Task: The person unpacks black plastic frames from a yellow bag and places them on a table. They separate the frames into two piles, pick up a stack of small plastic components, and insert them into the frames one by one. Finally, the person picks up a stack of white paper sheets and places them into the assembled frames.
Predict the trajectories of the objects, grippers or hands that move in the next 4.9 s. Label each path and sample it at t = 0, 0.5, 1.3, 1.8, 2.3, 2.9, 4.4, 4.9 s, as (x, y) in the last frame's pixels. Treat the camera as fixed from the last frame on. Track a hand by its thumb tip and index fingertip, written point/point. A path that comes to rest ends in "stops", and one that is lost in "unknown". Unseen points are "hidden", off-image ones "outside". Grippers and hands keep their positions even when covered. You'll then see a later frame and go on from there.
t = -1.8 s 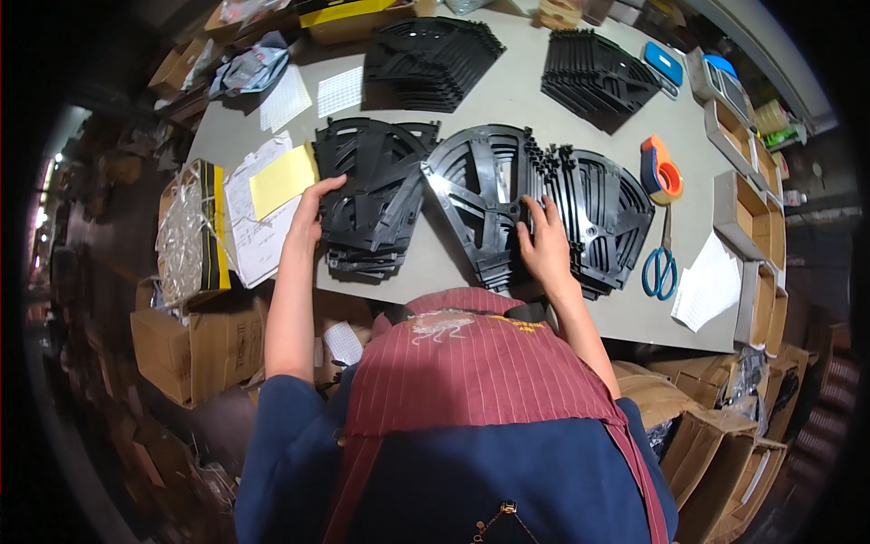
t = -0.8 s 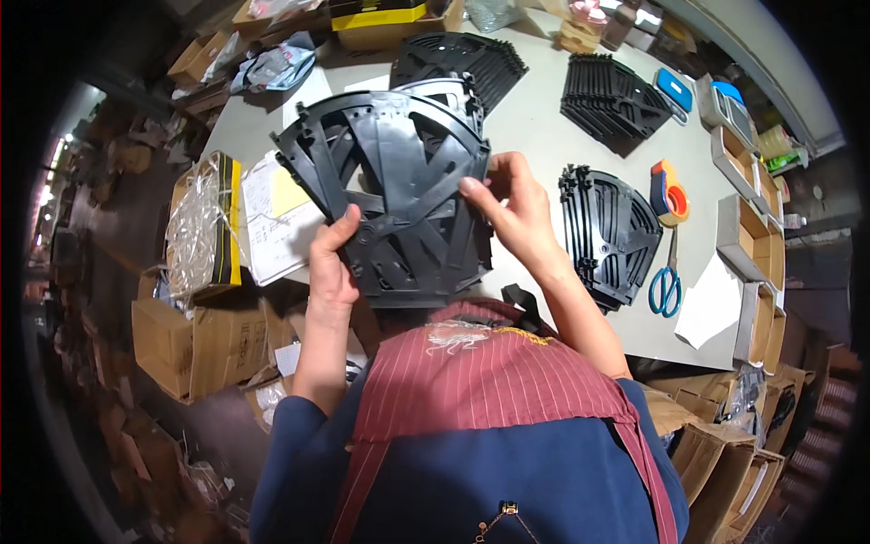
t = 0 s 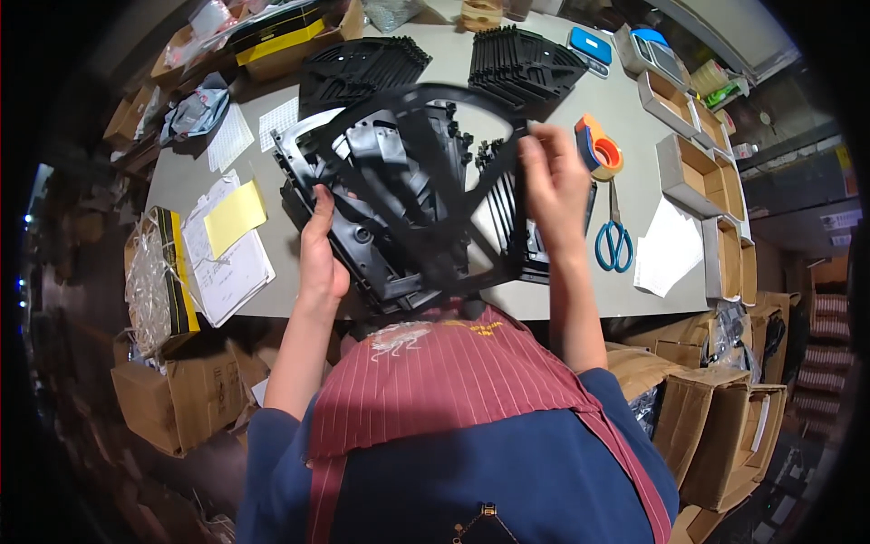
stack of black plastic frames: (374, 211) (356, 208) (345, 202) (311, 247) (284, 266) (210, 294) (324, 225) (337, 220)
black fan-shaped plastic frame: (428, 188) (547, 196) (538, 197) stops
black fan-shaped plastic frame: hidden (352, 197) (345, 166) (321, 214) (295, 241) (319, 212) hidden hidden
black fan-shaped plastic frame: hidden hidden hidden hidden hidden hidden (322, 217) (342, 208)
left hand: (316, 189)/(351, 191) (300, 200)/(316, 201) (315, 205)/(347, 197) (260, 248)/(281, 232) (229, 280)/(242, 266) (164, 324)/(183, 313) (276, 223)/(304, 218) (290, 209)/(325, 211)
right hand: (529, 141)/(530, 135) (595, 185)/(600, 190) (341, 229)/(360, 201) (370, 175)/(373, 163) (341, 205)/(355, 204) (338, 188)/(356, 174) (316, 272)/(322, 252) (336, 261)/(345, 241)

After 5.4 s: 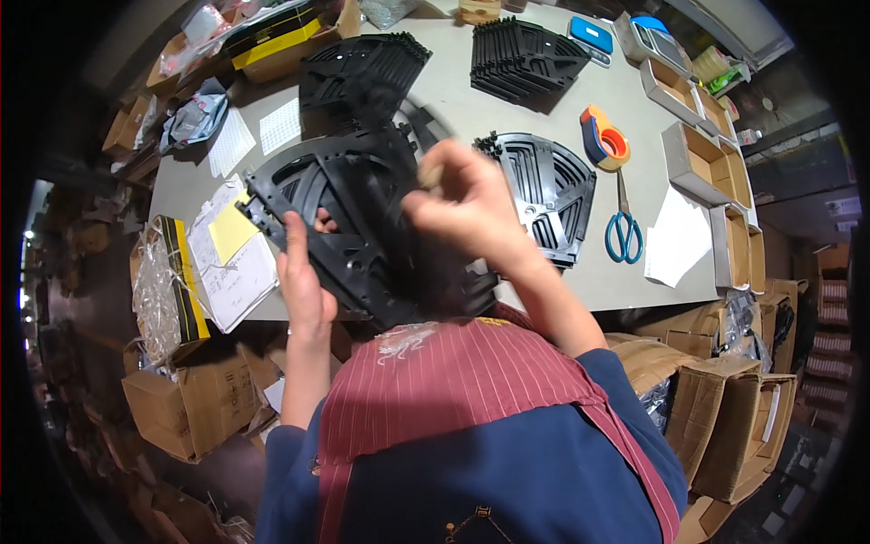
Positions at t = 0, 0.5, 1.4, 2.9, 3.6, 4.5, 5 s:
stack of black plastic frames: (347, 228) (355, 226) (311, 233) (229, 301) hidden hidden hidden
black fan-shaped plastic frame: (428, 211) (542, 202) (541, 197) (541, 197) (541, 197) hidden hidden
black fan-shaped plastic frame: hidden (364, 214) (336, 195) (330, 215) (338, 204) stops
black fan-shaped plastic frame: hidden hidden hidden (231, 293) (380, 155) (556, 129) (565, 186)
black fan-shaped plastic frame: hidden hidden hidden hidden (290, 229) (270, 262) (287, 199)
left hand: (287, 217)/(317, 216) (275, 195)/(319, 202) (244, 244)/(263, 223) (163, 331)/(186, 319) (208, 230)/(236, 197) (249, 224)/(252, 195) (278, 140)/(280, 128)
right hand: (410, 205)/(427, 183) (520, 193)/(531, 184) (420, 129)/(415, 126) (344, 187)/(359, 161) (377, 149)/(370, 106) (527, 165)/(539, 130) (526, 183)/(531, 175)

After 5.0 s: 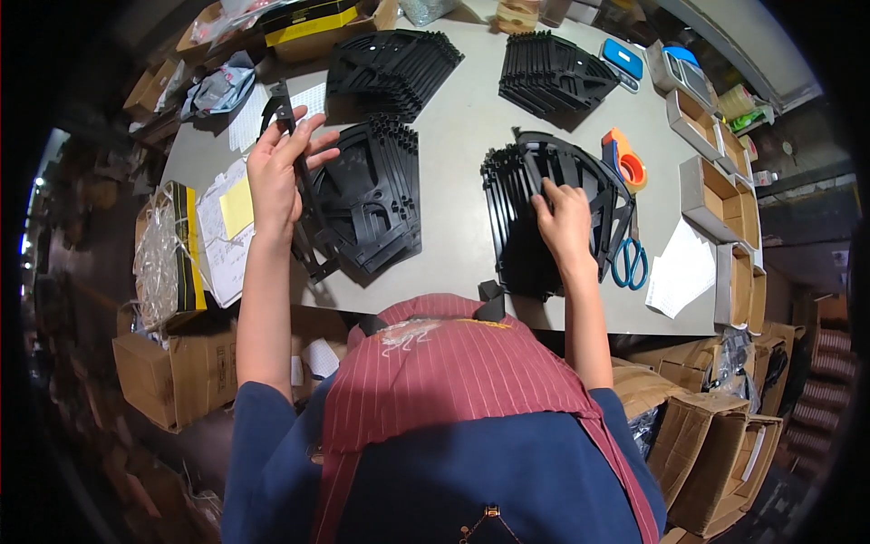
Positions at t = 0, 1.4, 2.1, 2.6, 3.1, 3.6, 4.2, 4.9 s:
black fan-shaped plastic frame: (302, 184) (342, 209) (336, 204) (320, 197) stops
yellow sticker sheet: (237, 207) (237, 207) (237, 207) (237, 207) (237, 207) (237, 207) (237, 207) (250, 195)
left hand: (301, 123)/(304, 111) (337, 134)/(332, 133) (337, 239)/(331, 252) (347, 229)/(324, 249) (338, 201)/(318, 208) (335, 177)/(308, 176) (291, 186)/(274, 193) (282, 210)/(249, 186)
right hand: (541, 197)/(546, 189) (468, 224)/(463, 188) (668, 510)/(643, 440) outside/(627, 462) (294, 237)/(295, 226) (293, 229)/(287, 215) (344, 175)/(354, 171) (418, 178)/(447, 156)

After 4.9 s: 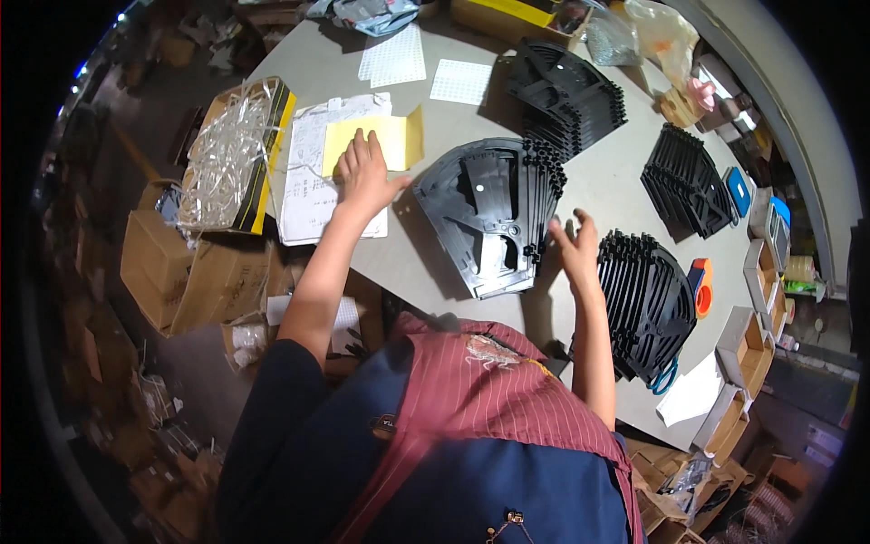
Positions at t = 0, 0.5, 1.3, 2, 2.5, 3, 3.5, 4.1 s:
black fan-shaped plastic frame: (476, 215) (476, 215) (476, 215) (476, 215) (497, 204) (542, 250) (531, 244) (531, 244)
yellow sticker sheet: (372, 143) (286, 135) (360, 334) (347, 229) (349, 215) (386, 205) (382, 215) (363, 221)
left hand: (396, 173)/(373, 131) (299, 148)/(296, 146) (325, 332)/(342, 302) (337, 206)/(341, 197) (331, 186)/(338, 175) (378, 180)/(385, 174) (381, 201)/(386, 190) (364, 194)/(369, 195)
right hand: (550, 222)/(578, 211) (505, 228)/(524, 208) (417, 355)/(376, 322) (427, 190)/(440, 175) (543, 180)/(553, 174) (570, 258)/(579, 273) (418, 209)/(419, 196) (432, 153)/(443, 145)

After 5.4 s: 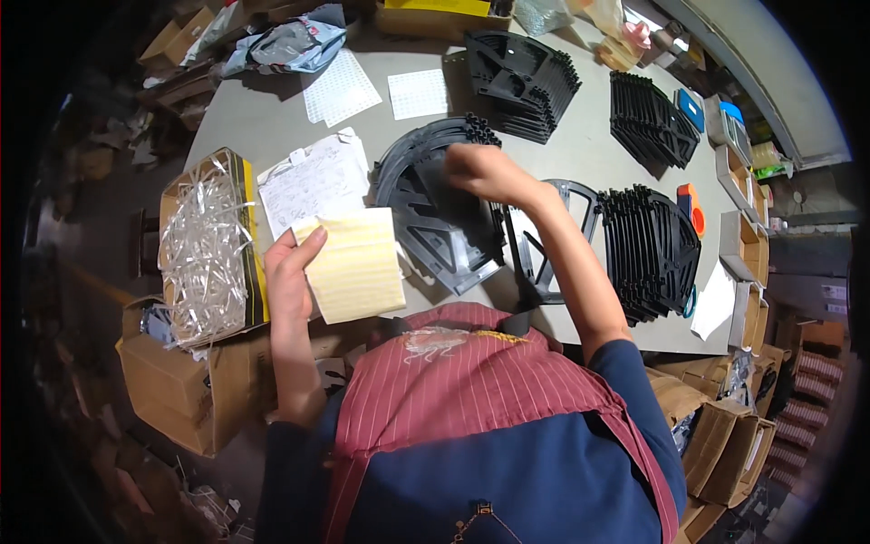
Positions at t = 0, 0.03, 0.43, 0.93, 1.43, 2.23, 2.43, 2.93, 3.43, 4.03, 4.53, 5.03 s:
black fan-shaped plastic frame: hidden hidden hidden (430, 185) (430, 185) (430, 185) (430, 185) (436, 196) (556, 230) (564, 228) (564, 228) hidden
black fan-shaped plastic frame: (435, 207) (435, 207) (438, 207) (549, 234) (558, 228) (558, 228) (558, 228) (558, 228) hidden hidden hidden hidden
black fan-shaped plastic frame: hidden hidden hidden hidden hidden hidden hidden hidden (440, 199) (440, 199) (453, 194) (544, 231)
yellow sticker sheet: (353, 264) (354, 264) (350, 286) (363, 264) (413, 256) (381, 269) (369, 263) (374, 271) (372, 269) stops
left hand: (316, 234)/(319, 219) (318, 234)/(321, 219) (315, 252)/(319, 239) (328, 231)/(332, 217) (398, 234)/(398, 224) (372, 235)/(375, 238) (353, 230)/(357, 230) (354, 236)/(359, 236) (350, 236)/(355, 232) (348, 235)/(353, 232) (345, 239)/(348, 234) (340, 236)/(343, 229)
right hand: (465, 181)/(463, 172) (446, 182)/(442, 172) (430, 197)/(453, 179) (544, 211)/(564, 218) (465, 235)/(467, 210) (437, 237)/(430, 232) (439, 188)/(439, 179) (436, 174)/(465, 167) (557, 214)/(575, 227) (446, 167)/(440, 160) (458, 191)/(484, 191) (565, 218)/(589, 231)

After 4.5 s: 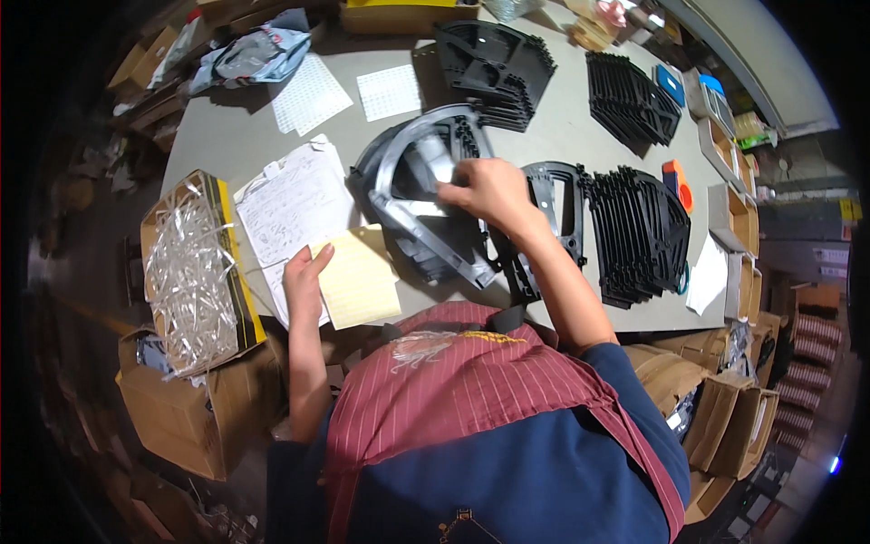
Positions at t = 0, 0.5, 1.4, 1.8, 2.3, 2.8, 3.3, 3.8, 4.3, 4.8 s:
black fan-shaped plastic frame: (435, 193) (532, 223) (531, 226) (520, 226) (531, 223) (536, 232) (536, 232) (536, 232) (536, 232) hidden
black fan-shaped plastic frame: hidden (414, 188) (414, 188) (414, 188) (414, 188) (414, 188) (414, 188) (414, 188) (422, 181) (534, 225)
yellow sticker sheet: (356, 277) (354, 272) (352, 269) (353, 269) (353, 267) (371, 273) (386, 291) (373, 282) stops
left hand: (329, 249)/(331, 243) (324, 246)/(325, 238) (320, 242)/(323, 236) (319, 242)/(320, 238) (319, 242)/(321, 237) (341, 253)/(342, 242) (378, 268)/(379, 262) (345, 253)/(353, 253) stops
right hand: (440, 190)/(467, 187) (551, 207)/(577, 218) (568, 225)/(578, 232) (554, 222)/(575, 224) (563, 224)/(582, 226) (500, 209)/(507, 199) (406, 255)/(400, 243) (420, 161)/(425, 154) (419, 170)/(445, 168) (526, 209)/(557, 209)

